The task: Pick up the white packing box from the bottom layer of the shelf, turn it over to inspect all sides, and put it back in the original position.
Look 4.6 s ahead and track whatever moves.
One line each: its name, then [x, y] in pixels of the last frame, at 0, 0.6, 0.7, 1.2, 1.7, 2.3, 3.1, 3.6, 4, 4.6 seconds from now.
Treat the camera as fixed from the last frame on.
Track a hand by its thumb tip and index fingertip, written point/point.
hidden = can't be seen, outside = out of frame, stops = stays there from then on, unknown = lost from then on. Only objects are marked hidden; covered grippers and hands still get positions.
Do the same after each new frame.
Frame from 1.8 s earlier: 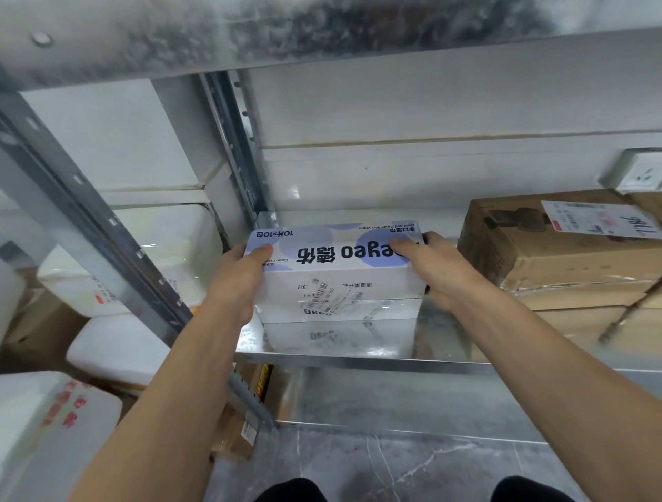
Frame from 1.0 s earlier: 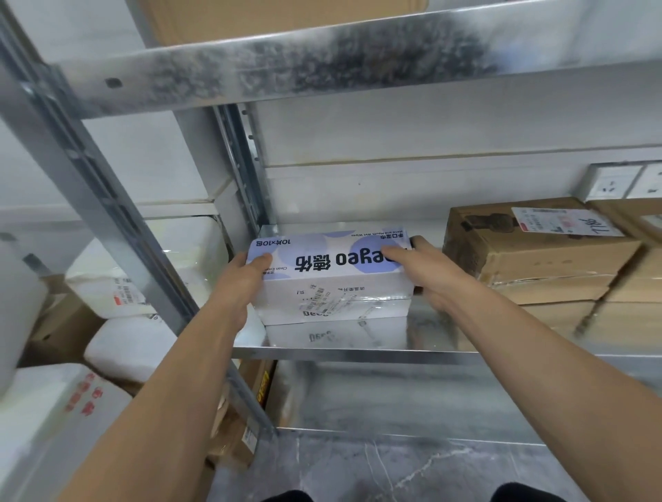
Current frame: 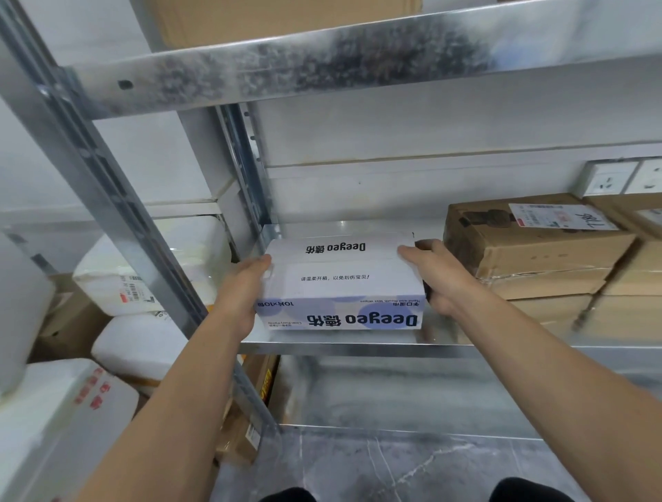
white and purple Deeyeo box: [340, 283] [340, 283] [339, 283] [341, 285] [340, 282] [336, 261] [333, 251] [338, 249] [340, 246] [342, 245]
left hand: [269, 256]/[273, 260] [275, 264]/[271, 264] [274, 264]/[270, 263] [275, 265]/[270, 262] [274, 269]/[271, 283] [268, 245]/[266, 242] [280, 168]/[292, 175] [297, 185]/[291, 167] [304, 186]/[299, 169] [304, 194]/[303, 170]
right hand: [398, 248]/[409, 248] [383, 259]/[398, 252] [383, 260]/[398, 252] [383, 260]/[396, 254] [390, 260]/[406, 231] [401, 234]/[406, 227] [390, 204]/[366, 233] [378, 166]/[358, 200] [358, 182]/[353, 200] [359, 189]/[359, 203]

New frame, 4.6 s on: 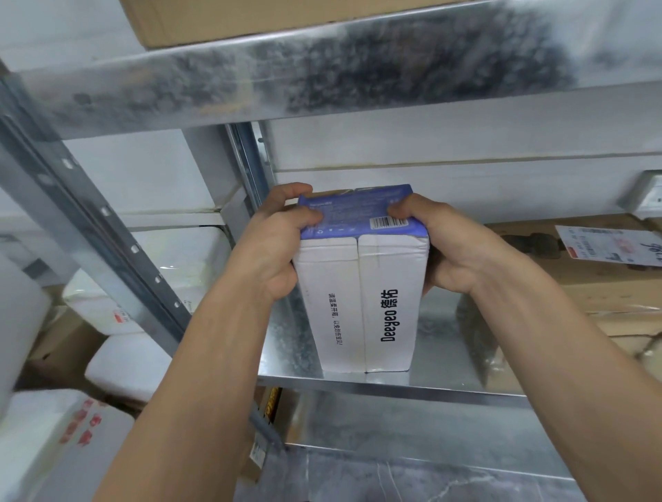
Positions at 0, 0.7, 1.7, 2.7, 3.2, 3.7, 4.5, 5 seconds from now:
white and purple Deeyeo box: [360, 279] [352, 284] [364, 299] [362, 299] [362, 299] [367, 291] [373, 284] [358, 284]
left hand: [317, 218]/[316, 190] [303, 213]/[298, 189] [270, 255]/[293, 268] [295, 274]/[294, 283] [295, 274]/[292, 285] [288, 282]/[294, 290] [307, 283]/[325, 286] [308, 209]/[330, 219]
right hand: [382, 213]/[381, 229] [423, 221]/[403, 247] [434, 272]/[434, 265] [414, 268]/[428, 264] [414, 268]/[427, 262] [457, 274]/[443, 281] [426, 206]/[420, 224] [385, 207]/[388, 214]

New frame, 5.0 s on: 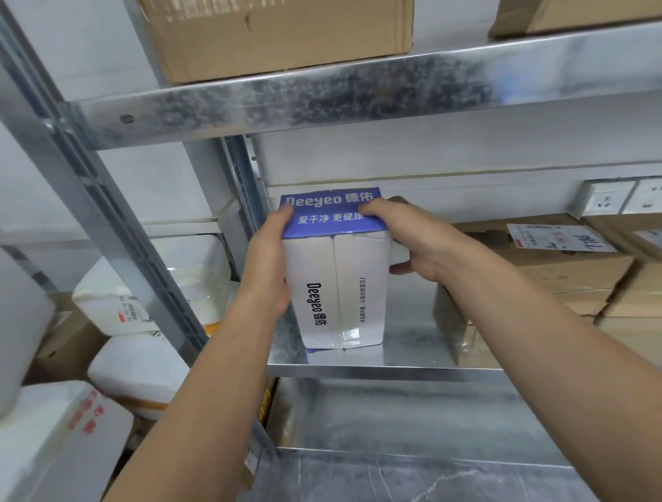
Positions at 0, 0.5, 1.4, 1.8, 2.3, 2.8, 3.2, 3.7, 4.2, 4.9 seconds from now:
white and purple Deeyeo box: [337, 269] [336, 266] [335, 268] [336, 269] [363, 275] [344, 269] [338, 277] [335, 286] [335, 294] [328, 281]
left hand: [294, 207]/[313, 216] [303, 214]/[309, 213] [300, 216]/[305, 214] [286, 204]/[314, 211] [297, 295]/[310, 309] [267, 287]/[274, 289] [247, 273]/[252, 272] [247, 275]/[274, 273] [258, 288]/[283, 291] [258, 289]/[274, 290]
right hand: [356, 205]/[361, 212] [352, 204]/[358, 207] [351, 206]/[356, 203] [359, 200]/[358, 204] [408, 213]/[399, 216] [425, 235]/[421, 234] [420, 236]/[403, 259] [414, 251]/[398, 259] [405, 257]/[387, 281] [395, 260]/[392, 260]

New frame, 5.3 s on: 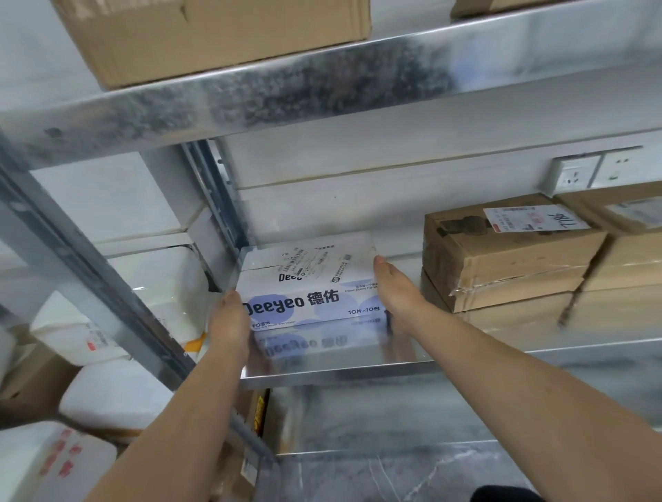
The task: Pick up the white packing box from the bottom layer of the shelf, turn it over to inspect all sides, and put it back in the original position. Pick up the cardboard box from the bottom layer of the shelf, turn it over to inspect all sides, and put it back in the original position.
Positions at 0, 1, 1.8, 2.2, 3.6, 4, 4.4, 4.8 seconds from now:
printed brown cardboard box with shipping label: [509, 253] [509, 253] [488, 257] [476, 262] [481, 257] [483, 250] [480, 248] [490, 256]
left hand: [232, 297]/[248, 303] [437, 239]/[418, 224] [428, 229]/[406, 240] [406, 235]/[386, 242] [421, 233]/[444, 239] [427, 220]/[425, 231] [409, 227]/[437, 231] [405, 231]/[444, 232]
right hand: [379, 255]/[376, 261] [590, 215]/[561, 229] [582, 215]/[554, 234] [556, 217]/[532, 239] [577, 205]/[516, 238] [548, 225]/[524, 238] [564, 218]/[537, 223] [579, 202]/[532, 224]

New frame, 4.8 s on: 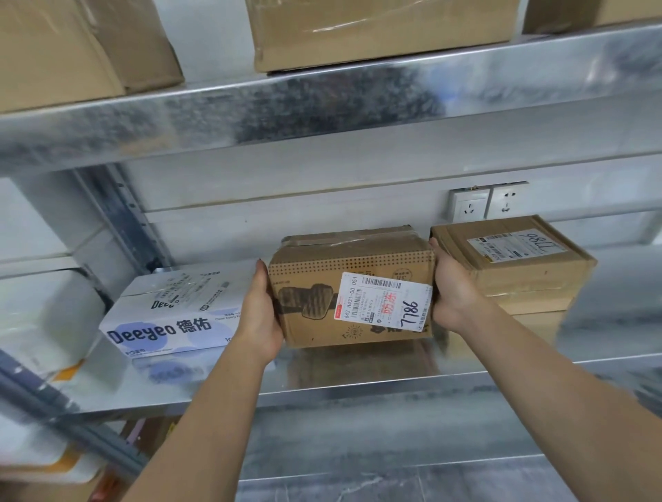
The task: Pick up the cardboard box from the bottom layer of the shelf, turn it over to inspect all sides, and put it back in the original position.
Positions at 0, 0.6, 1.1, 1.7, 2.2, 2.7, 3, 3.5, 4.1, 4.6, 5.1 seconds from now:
printed brown cardboard box with shipping label: [352, 287] [346, 285] [344, 285] [355, 283] [349, 284] [352, 289] [352, 295] [352, 294] [339, 273] [333, 266] [340, 274]
left hand: [261, 262]/[302, 264] [261, 269]/[298, 271] [269, 272]/[299, 275] [256, 257]/[287, 260] [254, 252]/[293, 257] [257, 262]/[299, 264] [259, 266]/[300, 269] [261, 259]/[303, 268] [262, 255]/[268, 242] [276, 249]/[308, 242] [282, 246]/[321, 248]
right hand: [428, 237]/[395, 256] [422, 239]/[386, 256] [417, 240]/[391, 259] [423, 233]/[398, 250] [433, 226]/[399, 237] [426, 235]/[395, 253] [426, 242]/[392, 263] [422, 242]/[392, 260] [412, 281]/[389, 277] [393, 255]/[363, 277] [381, 260]/[351, 286]

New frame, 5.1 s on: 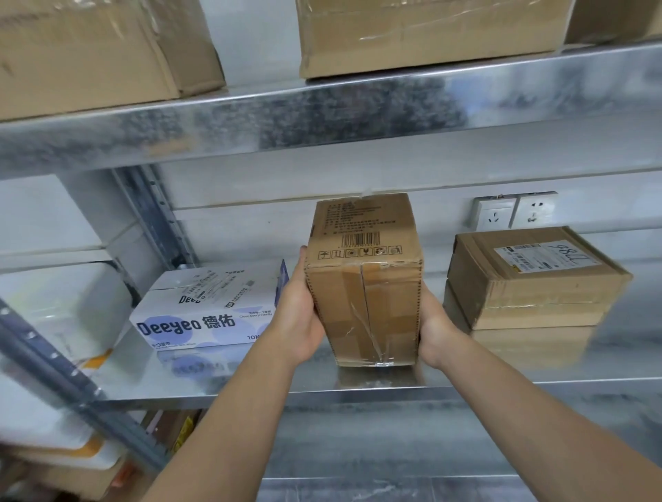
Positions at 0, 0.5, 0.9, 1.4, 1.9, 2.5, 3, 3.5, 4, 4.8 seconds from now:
printed brown cardboard box with shipping label: [365, 277] [359, 270] [363, 301] [370, 308] [371, 303] [368, 305] [363, 290] [359, 290] [358, 283] [363, 281]
left hand: [311, 247]/[348, 251] [310, 263]/[333, 264] [312, 275]/[332, 288] [332, 253]/[329, 270] [327, 262]/[353, 275] [326, 263]/[350, 277] [306, 264]/[319, 250] [308, 252]/[320, 251] [307, 254]/[338, 250] [318, 247]/[326, 229]
right hand: [406, 266]/[375, 291] [394, 260]/[374, 271] [388, 273]/[381, 277] [407, 256]/[394, 249] [412, 253]/[381, 270] [401, 250]/[379, 270] [392, 253]/[373, 278] [400, 247]/[386, 253] [400, 245]/[386, 248] [406, 240]/[383, 244]

